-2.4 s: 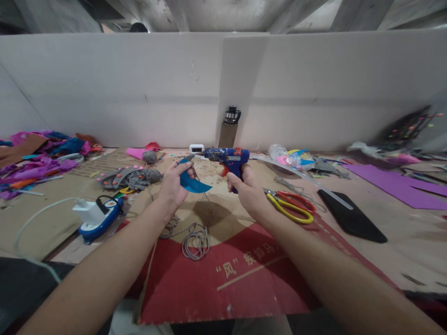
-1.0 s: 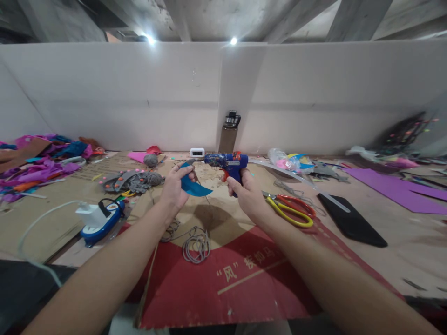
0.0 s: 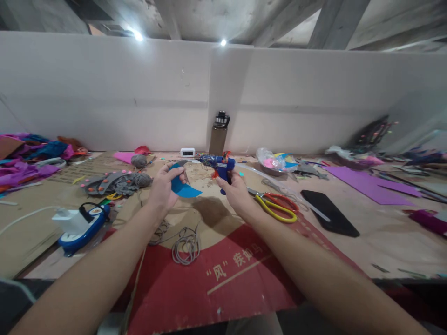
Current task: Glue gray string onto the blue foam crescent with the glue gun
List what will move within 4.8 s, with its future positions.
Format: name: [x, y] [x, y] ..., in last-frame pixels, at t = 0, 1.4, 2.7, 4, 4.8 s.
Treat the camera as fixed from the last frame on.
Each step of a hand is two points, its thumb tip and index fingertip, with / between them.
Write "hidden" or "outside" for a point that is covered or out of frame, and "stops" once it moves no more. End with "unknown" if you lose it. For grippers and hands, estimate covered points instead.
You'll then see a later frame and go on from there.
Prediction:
blue foam crescent: [180, 188] [187, 194] [194, 192] [193, 197] [193, 196]
blue hot glue gun: [220, 165] [214, 183] [216, 184] hidden hidden
left hand: [186, 169]/[180, 167] [196, 176]/[191, 173] [205, 185]/[200, 183] [205, 183]/[199, 180] [202, 181]/[199, 178]
right hand: [217, 177]/[218, 172] [213, 180]/[217, 180] [209, 182]/[207, 181] [208, 181]/[214, 176] [202, 188]/[205, 181]

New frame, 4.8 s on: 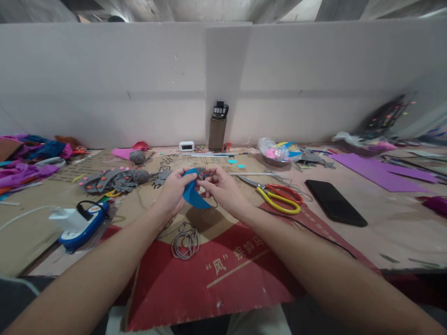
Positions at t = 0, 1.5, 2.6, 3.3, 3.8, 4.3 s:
blue foam crescent: [191, 191] [177, 184] stops
blue hot glue gun: hidden [214, 168] [212, 159] [206, 167] stops
left hand: [199, 174]/[196, 172] [183, 164]/[179, 162] [181, 169]/[177, 168] [181, 170]/[178, 169] stops
right hand: [199, 182]/[203, 175] [219, 179]/[219, 179] [211, 174]/[209, 162] [206, 181]/[204, 170] [206, 181]/[205, 173] [206, 181]/[204, 174]

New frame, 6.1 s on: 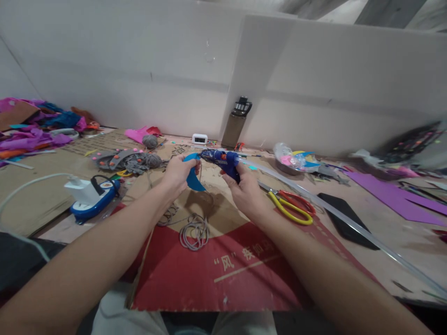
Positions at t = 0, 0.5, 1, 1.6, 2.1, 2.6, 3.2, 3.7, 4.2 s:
blue hot glue gun: [225, 161] [225, 160] [224, 162] [224, 161] [225, 161] [225, 160] [225, 160] [225, 161] [240, 151]
right hand: [224, 174]/[222, 166] [225, 174]/[222, 166] [223, 176]/[221, 170] [224, 175]/[221, 167] [224, 175]/[221, 169] [224, 175]/[222, 167] [224, 175]/[222, 168] [224, 175]/[222, 169] [236, 165]/[237, 160]

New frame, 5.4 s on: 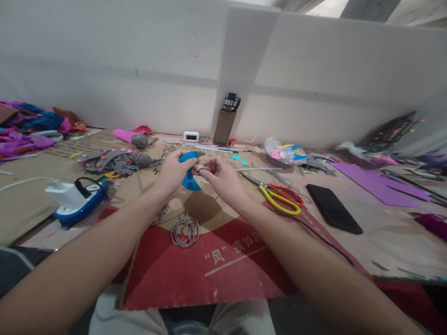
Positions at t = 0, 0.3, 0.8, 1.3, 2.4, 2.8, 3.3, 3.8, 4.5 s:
blue foam crescent: [189, 173] [189, 176] [193, 177] [195, 177] [195, 178] [195, 178] [194, 176] [199, 170] [196, 145]
left hand: [200, 160]/[193, 158] [201, 163]/[196, 159] [206, 171]/[204, 170] [208, 173]/[206, 172] [212, 175]/[205, 180] [212, 176]/[206, 179] [212, 175]/[206, 179] [214, 175]/[208, 163] [211, 160]/[206, 165]
right hand: [201, 170]/[205, 168] [207, 168]/[202, 172] [210, 162]/[205, 164] [212, 160]/[210, 163] [212, 164]/[215, 168] [209, 167]/[213, 171] [210, 167]/[214, 171] [214, 166]/[216, 167] [215, 170]/[211, 166]

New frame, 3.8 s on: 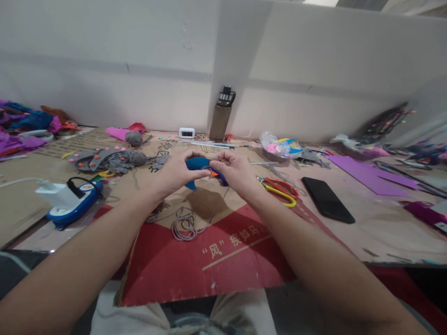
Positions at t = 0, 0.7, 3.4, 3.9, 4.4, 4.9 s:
blue foam crescent: [194, 167] [190, 142] hidden [164, 130] [168, 134] [164, 137]
blue hot glue gun: [217, 174] [217, 174] [217, 174] [217, 174] [208, 170] [223, 150]
left hand: [210, 171]/[203, 159] [205, 156]/[202, 161] unknown

